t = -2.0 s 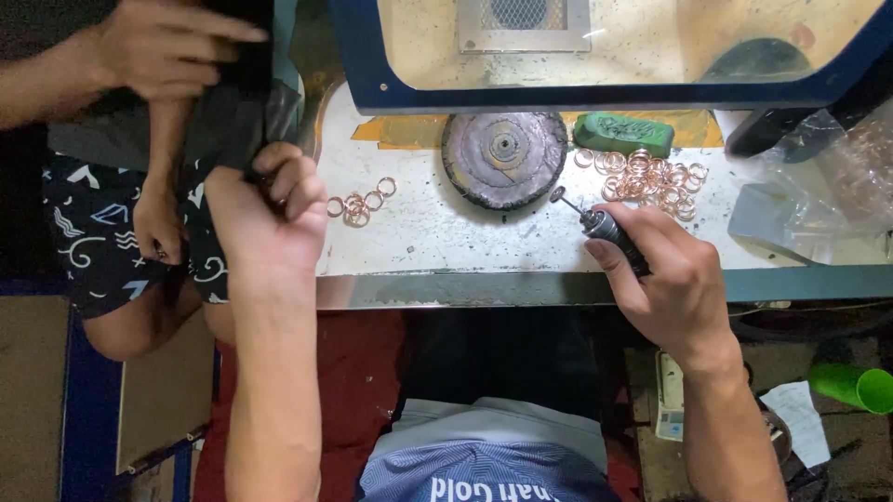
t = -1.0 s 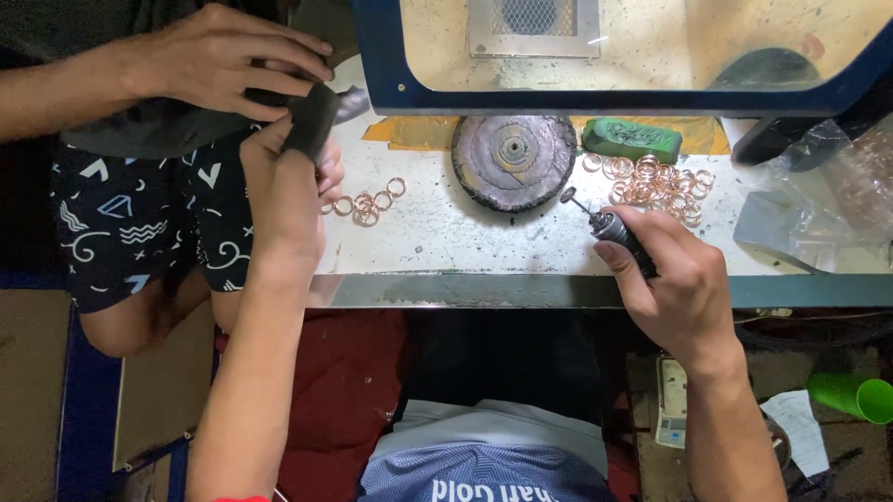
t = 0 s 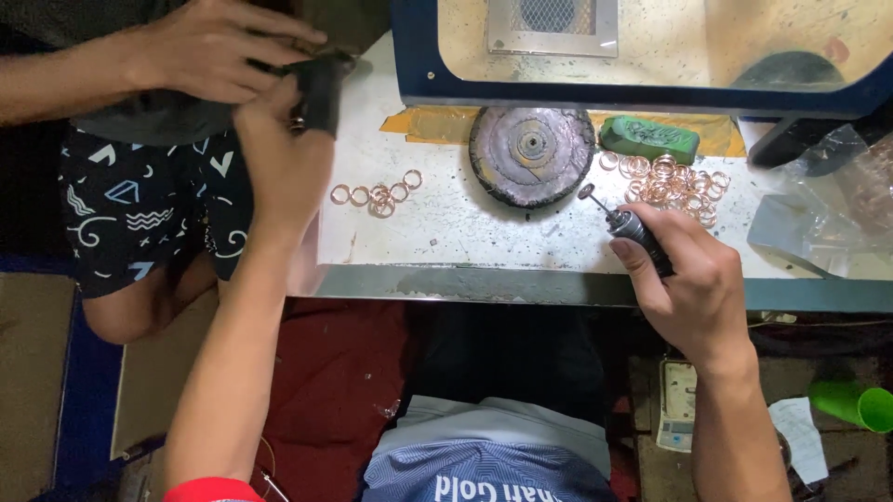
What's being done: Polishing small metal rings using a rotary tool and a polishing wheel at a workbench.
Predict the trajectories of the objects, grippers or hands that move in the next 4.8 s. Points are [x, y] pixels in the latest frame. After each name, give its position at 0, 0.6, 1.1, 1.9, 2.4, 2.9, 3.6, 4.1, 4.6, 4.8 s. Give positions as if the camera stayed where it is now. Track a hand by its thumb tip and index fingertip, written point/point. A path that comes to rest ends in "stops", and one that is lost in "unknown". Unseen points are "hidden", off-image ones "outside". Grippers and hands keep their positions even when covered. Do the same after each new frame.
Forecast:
black rotary tool handpiece: [633, 234] [634, 234] [634, 233] [631, 233] [632, 234] [633, 237] [633, 234] [671, 242] [712, 220] [675, 204]
small bunch of rose-gold rings: [380, 197] [380, 197] [380, 197] [407, 182] hidden hidden hidden [358, 53] hidden hidden
left hand: [334, 87]/[346, 62] [351, 54]/[354, 44] [418, 32]/[408, 35] [429, 182]/[382, 173] [379, 96]/[361, 56] [437, 12]/outside [359, 0]/outside [310, 120]/[317, 106] [461, 221]/[442, 182] [522, 228]/[510, 186]
right hand: [618, 243]/[629, 206] [617, 244]/[629, 206] [615, 245]/[629, 206] [615, 242]/[626, 211] [615, 246]/[626, 211] [615, 246]/[626, 209] [617, 245]/[629, 207] [643, 250]/[656, 215] [682, 219]/[704, 184] [642, 213]/[679, 174]

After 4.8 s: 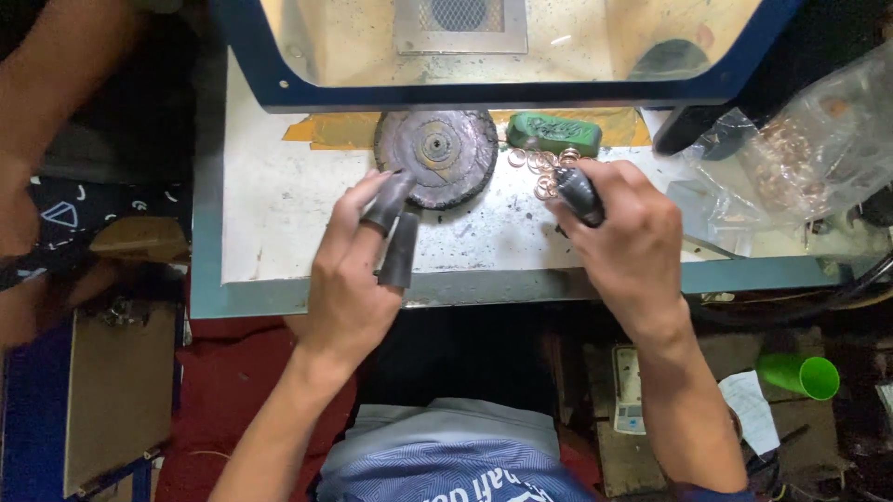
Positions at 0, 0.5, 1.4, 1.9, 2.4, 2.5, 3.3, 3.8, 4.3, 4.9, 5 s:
black rotary tool handpiece: [578, 195] [562, 196] [527, 206] [530, 193] [524, 185] [523, 186] [497, 165] [548, 169] [549, 173] [565, 184] [570, 186]
round purple-grey polishing wheel: [435, 148] [435, 148] [438, 147] [461, 146] [460, 148] [458, 148] [450, 143] [449, 147] [440, 157] [447, 168] [447, 167]
rose-gold ring: hidden hidden hidden [499, 198] [491, 194] [488, 195] [468, 193] [512, 187] [511, 192] [524, 201] [529, 203]
left hand: [415, 230]/[400, 188] [421, 224]/[413, 193] [466, 233]/[398, 139] [483, 214]/[440, 126] [500, 219]/[432, 107] [495, 219]/[434, 97] [457, 209]/[451, 193] [500, 228]/[417, 131] [377, 218]/[390, 135] [419, 214]/[415, 208] [432, 206]/[403, 224]
right hand: [549, 205]/[577, 165] [556, 204]/[565, 185] [503, 213]/[515, 198] [498, 202]/[514, 181] [493, 196]/[512, 168] [492, 196]/[510, 169] [469, 184]/[490, 142] [516, 181]/[543, 140] [516, 184]/[540, 148] [525, 194]/[551, 162] [531, 197]/[554, 164]

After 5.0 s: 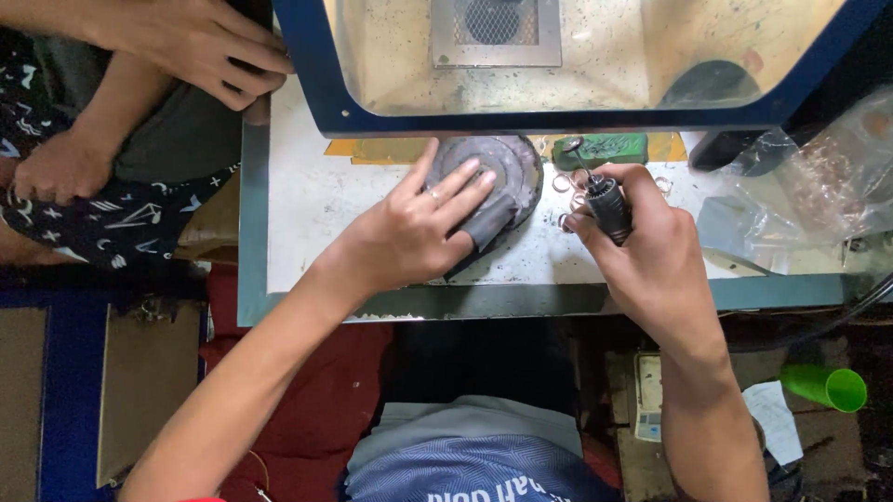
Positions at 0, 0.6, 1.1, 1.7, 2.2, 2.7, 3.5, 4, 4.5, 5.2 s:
black rotary tool handpiece: [608, 206] [631, 224] [574, 215] [525, 174] [520, 174] [518, 185] [650, 207] [647, 203] [574, 245] [535, 233]
round purple-grey polishing wheel: [484, 184] [478, 195] [482, 153] [484, 152] [475, 152] stops
rose-gold ring: [567, 222] [585, 234] [543, 234] [502, 204] [495, 203] [490, 204] [481, 206] stops
left hand: [469, 223]/[442, 240] [424, 162]/[416, 181] [496, 71]/[486, 102] [472, 104]/[464, 90] [464, 234]/[478, 185] [449, 221]/[484, 211] [455, 210]/[482, 192] [451, 216]/[471, 213] [476, 209]/[481, 207] [486, 212]/[488, 202]
right hand: [569, 216]/[592, 184] [587, 231]/[614, 189] [547, 232]/[563, 194] [501, 198]/[512, 148] [497, 195]/[508, 156] [495, 209]/[529, 155] [631, 202]/[656, 182] [630, 199]/[658, 175] [554, 258]/[566, 220] [516, 243]/[535, 210]

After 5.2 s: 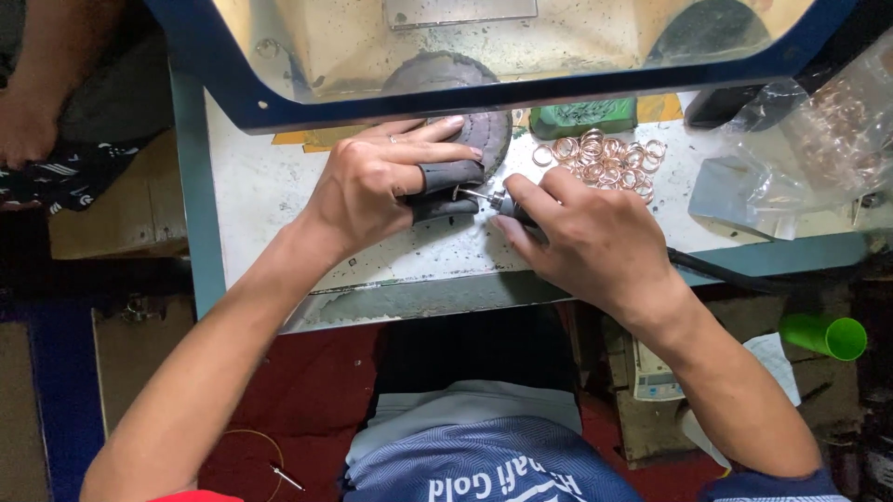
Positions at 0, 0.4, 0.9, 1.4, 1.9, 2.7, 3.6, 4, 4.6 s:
black rotary tool handpiece: [519, 211] [517, 210] [519, 211] [520, 209] [520, 209] [519, 206] [518, 207] [519, 206] [577, 215]
right hand: [500, 223]/[518, 184] [501, 223]/[520, 184] [500, 226]/[517, 189] [501, 224]/[516, 183] [502, 222]/[517, 188] [501, 220]/[518, 184] [503, 220]/[517, 185] [503, 221]/[516, 182] [563, 241]/[575, 170]

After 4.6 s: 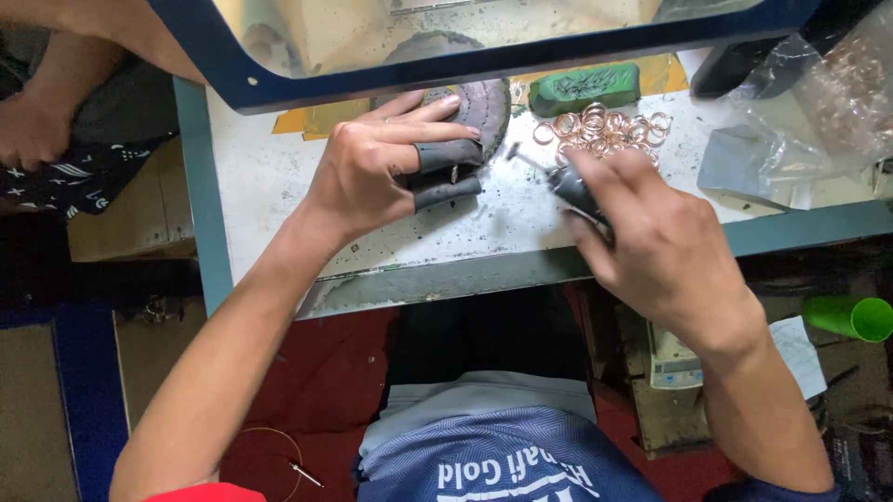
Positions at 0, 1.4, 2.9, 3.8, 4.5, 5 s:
black rotary tool handpiece: [578, 192] [522, 144] [490, 135] [484, 142] [644, 141] [610, 171]
rose-gold ring: [455, 174] [313, 214] [306, 222] [306, 222] hidden hidden
left hand: [468, 182]/[454, 171] [346, 243]/[323, 181] [317, 238]/[315, 189] [415, 186]/[433, 188] [409, 185]/[410, 204] [398, 167]/[402, 196]
right hand: [565, 220]/[574, 146] [549, 155]/[529, 83] [463, 159]/[467, 106] [460, 169]/[465, 82] [626, 138]/[652, 111] [585, 169]/[597, 123]

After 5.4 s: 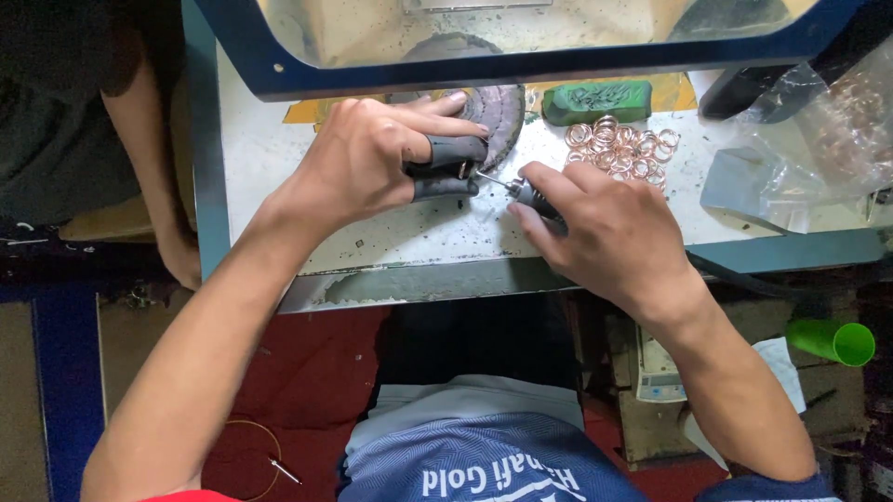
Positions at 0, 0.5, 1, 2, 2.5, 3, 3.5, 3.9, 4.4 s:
left hand: [457, 168]/[470, 159] [451, 168]/[466, 162] [446, 168]/[465, 162] [448, 171]/[460, 170] [437, 164]/[455, 173] [444, 167]/[460, 168] [430, 164]/[460, 171] [455, 170]/[470, 164] [453, 169]/[471, 156]
right hand: [512, 213]/[530, 175] [499, 207]/[518, 162] stops

